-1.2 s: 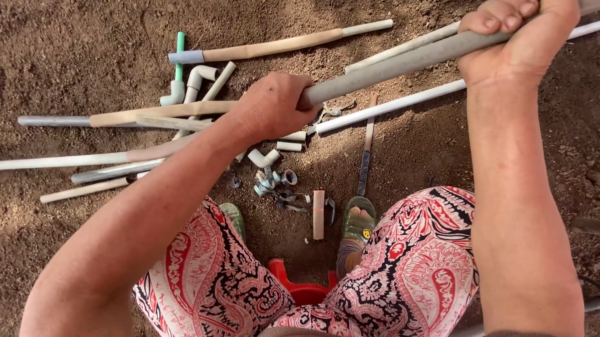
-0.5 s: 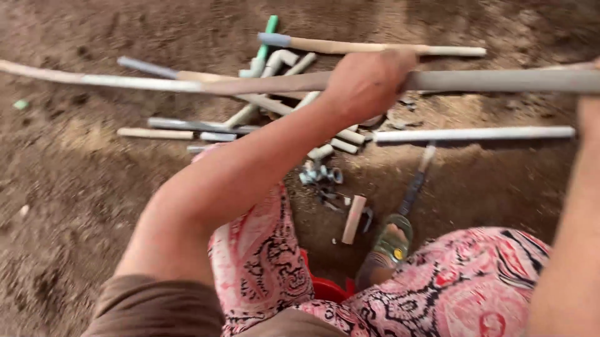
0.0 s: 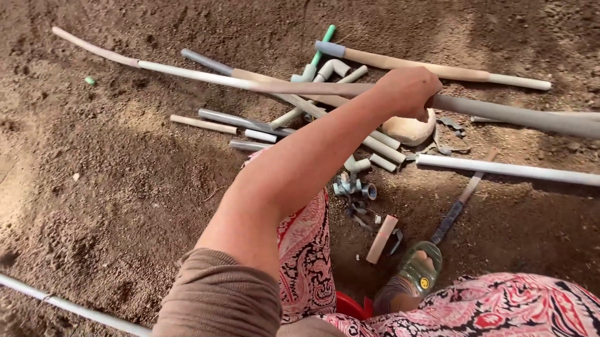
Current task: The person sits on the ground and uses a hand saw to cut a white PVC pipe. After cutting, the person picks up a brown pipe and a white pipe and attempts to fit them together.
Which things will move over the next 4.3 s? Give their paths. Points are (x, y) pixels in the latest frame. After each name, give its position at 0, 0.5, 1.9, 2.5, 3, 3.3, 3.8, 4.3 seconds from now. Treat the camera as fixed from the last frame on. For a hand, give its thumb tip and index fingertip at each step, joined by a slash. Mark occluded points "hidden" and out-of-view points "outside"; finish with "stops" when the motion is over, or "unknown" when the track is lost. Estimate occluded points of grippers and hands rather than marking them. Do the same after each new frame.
long joined gray, brown and white pipe: (375, 92) (338, 73) (348, 86) (348, 89) (347, 86) (348, 86) (348, 74) (346, 72)
left hand: (424, 121)/(425, 101) (376, 98)/(384, 80) (396, 116)/(400, 100) (390, 115)/(387, 103) (389, 111)/(385, 100) (386, 112)/(382, 101) (395, 94)/(390, 78) (395, 90)/(393, 75)

